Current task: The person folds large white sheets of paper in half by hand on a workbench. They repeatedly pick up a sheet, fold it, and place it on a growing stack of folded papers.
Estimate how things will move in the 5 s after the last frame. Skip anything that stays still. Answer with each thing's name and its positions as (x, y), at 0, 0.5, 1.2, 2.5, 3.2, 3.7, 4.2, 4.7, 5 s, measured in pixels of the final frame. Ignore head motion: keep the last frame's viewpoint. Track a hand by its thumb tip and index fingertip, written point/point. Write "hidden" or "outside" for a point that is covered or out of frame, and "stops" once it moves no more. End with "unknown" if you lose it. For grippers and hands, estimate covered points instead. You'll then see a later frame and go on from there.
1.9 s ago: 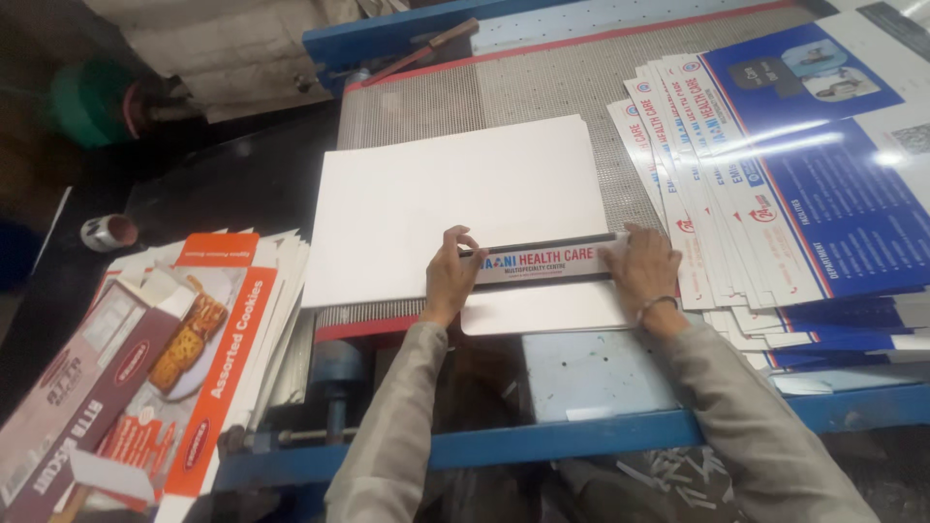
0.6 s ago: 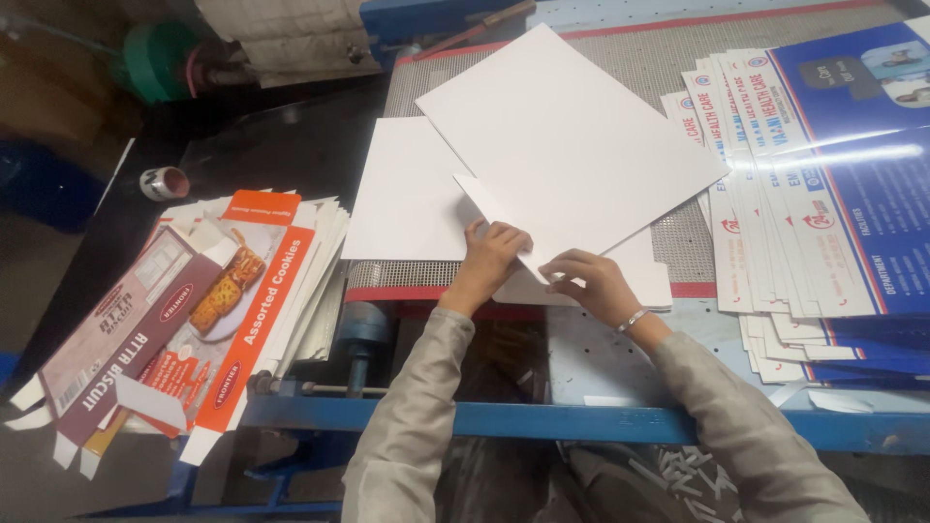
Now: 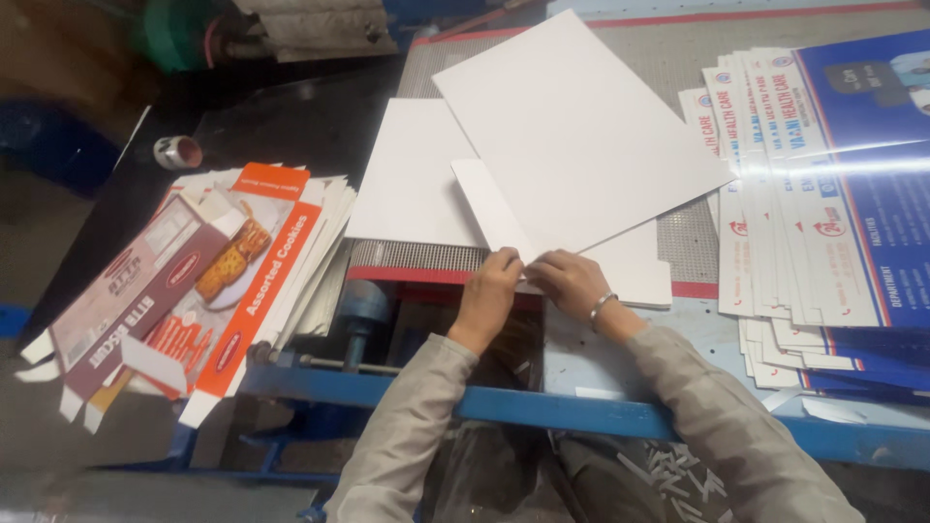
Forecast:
white folder sheets with flap: (577, 141) (569, 145) (568, 137) (555, 129) (526, 132) (523, 117) stops
white folder sheets with flap: (414, 182) (414, 182) (414, 182) (414, 182) (414, 182) (499, 217) (507, 227) stops
left hand: (515, 274)/(517, 269) (506, 275)/(506, 273) (509, 278)/(483, 239) (506, 255)/(482, 238) (515, 218)/(519, 217) (489, 247)/(491, 238) (508, 259)/(509, 239) stops
right hand: (536, 280)/(530, 274) (527, 277)/(522, 272) (514, 253)/(517, 238) (511, 259)/(508, 253) (635, 218)/(627, 215) (686, 281)/(694, 278) stops

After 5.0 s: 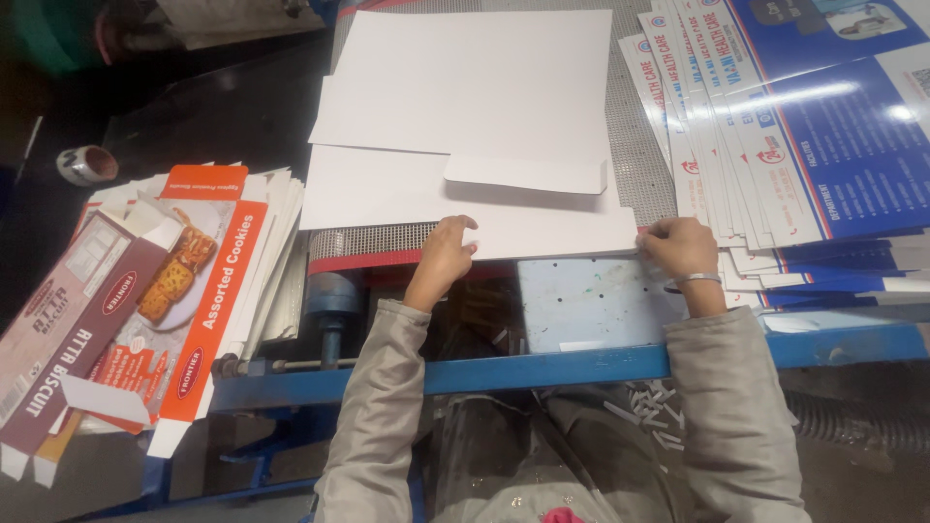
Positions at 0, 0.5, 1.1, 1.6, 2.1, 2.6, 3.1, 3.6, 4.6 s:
white folder sheets with flap: (462, 206) (462, 206) (449, 200) (447, 199) (443, 198) (424, 199) (416, 192) (426, 187) (435, 211)
left hand: (474, 246)/(472, 228) (475, 246)/(473, 229) (529, 268)/(498, 219) (474, 243)/(487, 211) (474, 240)/(495, 214) (485, 237)/(488, 230) (507, 229)/(488, 203) (523, 172)/(510, 161) (483, 177)/(489, 174)
right hand: (643, 238)/(647, 240) (642, 235)/(648, 235) (641, 223)/(641, 215) (635, 209)/(645, 189) (595, 258)/(597, 200) (556, 230)/(546, 228) (535, 211)/(546, 203) (529, 195)/(529, 176) (507, 216)/(493, 176)

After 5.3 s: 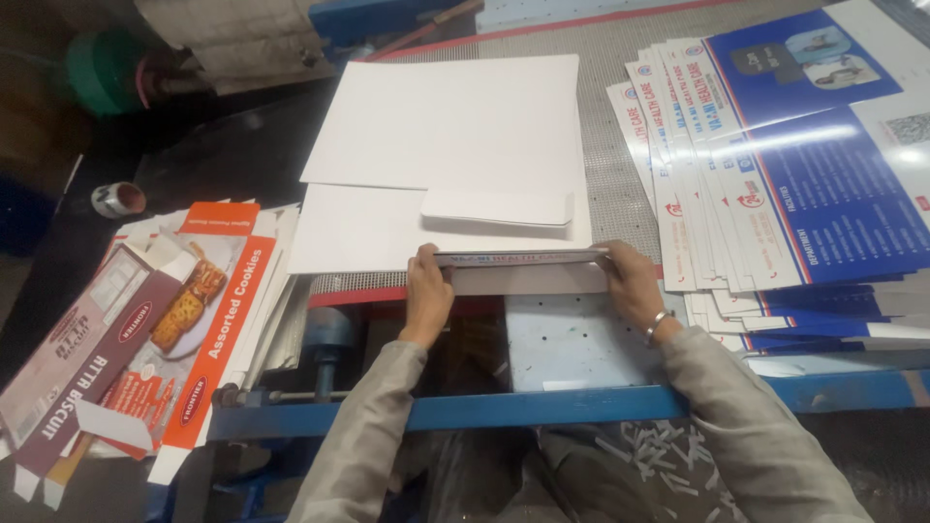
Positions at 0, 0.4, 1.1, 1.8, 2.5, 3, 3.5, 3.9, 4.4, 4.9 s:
white folder sheets with flap: (421, 235) (476, 222) (432, 230) (432, 218) (436, 217) (429, 220) (418, 217) (415, 221) (423, 202) (443, 210)
left hand: (438, 280)/(433, 253) (431, 246)/(426, 204) (428, 305)/(432, 298) (429, 292)/(402, 300) (429, 286)/(441, 303) (428, 289)/(430, 308) (437, 287)/(420, 254) (474, 284)/(466, 274) (482, 287)/(475, 270) (512, 274)/(499, 264)
right hand: (600, 264)/(595, 253) (564, 308)/(543, 295) (456, 308)/(447, 298) (444, 289)/(438, 289) (443, 288)/(440, 285) (442, 306)/(438, 297) (453, 275)/(450, 268) (486, 282)/(482, 273) (499, 281)/(489, 273) (519, 263)/(522, 261)

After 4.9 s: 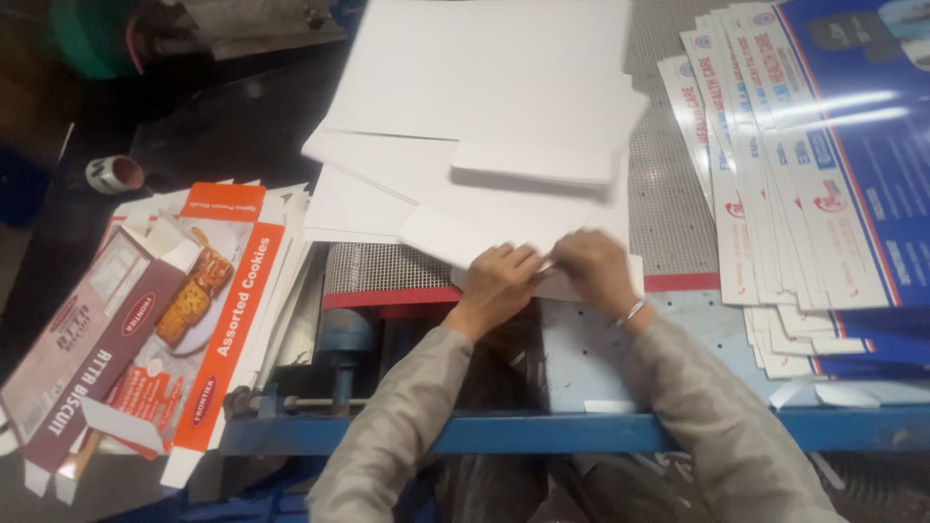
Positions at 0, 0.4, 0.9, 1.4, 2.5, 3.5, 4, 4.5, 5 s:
white folder sheets with flap: (480, 208) (509, 202) stops
white folder sheets with flap: (363, 215) (494, 267) (487, 262) (487, 259) (490, 264) (497, 267) (492, 266) stops
left hand: (550, 274)/(535, 263) (458, 274)/(439, 247) (469, 279)/(458, 245) (478, 281)/(467, 241) (463, 283)/(475, 269) (477, 256)/(476, 267) (477, 261)/(481, 251) (480, 262)/(482, 261) (504, 291)/(497, 258)
right hand: (555, 260)/(559, 258) (679, 265)/(680, 259) (610, 292)/(635, 252) (620, 292)/(635, 242) (620, 302)/(638, 253) (640, 261)/(651, 250) (637, 270)/(645, 250) (593, 321)/(596, 269) (612, 272)/(602, 270)

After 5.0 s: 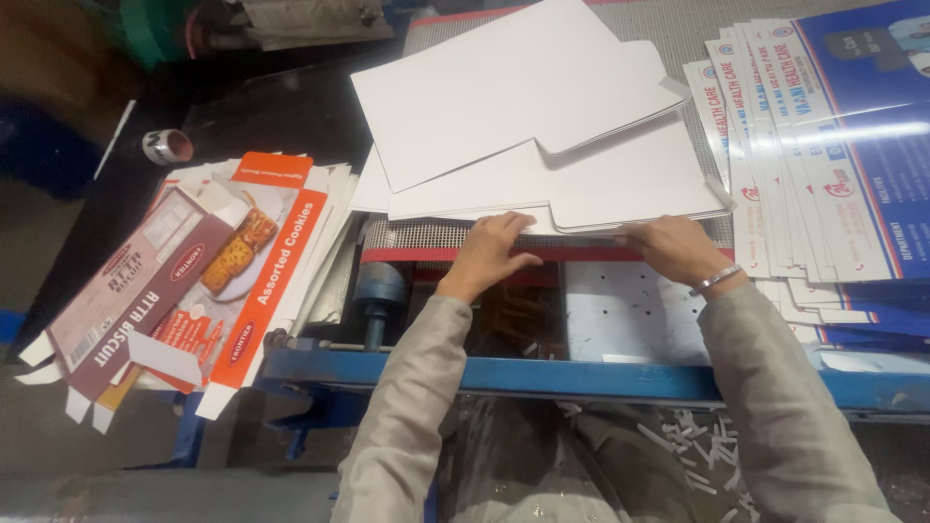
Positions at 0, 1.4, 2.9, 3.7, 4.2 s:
white folder sheets with flap: (520, 218) (523, 201) (513, 200) (478, 212) (473, 209)
left hand: (531, 249)/(527, 217) (513, 220)/(524, 189) (524, 224)/(530, 223) (540, 227)/(535, 214) (537, 228)/(527, 207)
right hand: (632, 239)/(622, 239) (649, 222)/(653, 195) (641, 233)/(623, 229) (579, 222)/(577, 200) (577, 218)/(603, 167)

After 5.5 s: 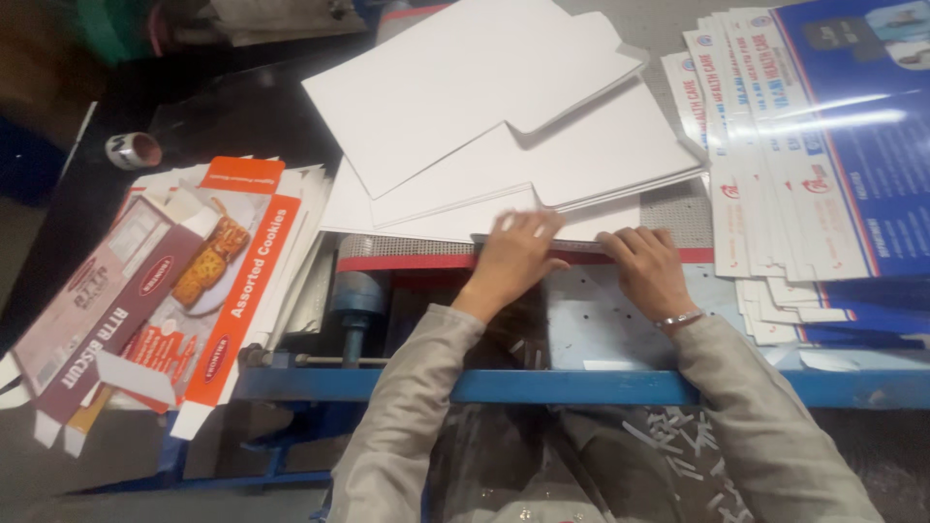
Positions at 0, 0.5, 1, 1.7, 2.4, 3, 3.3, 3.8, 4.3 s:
white folder sheets with flap: (462, 84) (462, 84) (462, 84) (462, 84) (462, 84) (462, 84) (462, 84) (500, 147) (490, 191)
white folder sheets with flap: (530, 164) (530, 164) (530, 164) (530, 164) (530, 164) (544, 190) (497, 218) (496, 251) hidden
white folder sheets with flap: (487, 218) (502, 211) (501, 211) (494, 214) (493, 220) (504, 259) (462, 271) (484, 285) hidden
left hand: (555, 257)/(552, 225) (567, 238)/(559, 236) (653, 240)/(649, 241) (650, 246)/(647, 228) (649, 251)/(646, 247) (548, 304)/(552, 300) (523, 289)/(547, 261) (566, 319)/(573, 306) (582, 325)/(566, 272)
right hand: (623, 255)/(602, 238) (671, 251)/(673, 239) (666, 243)/(669, 233) (649, 259)/(640, 246) (654, 263)/(649, 253) (694, 210)/(655, 184) (624, 270)/(612, 260) (635, 215)/(615, 192) (613, 306)/(603, 286)

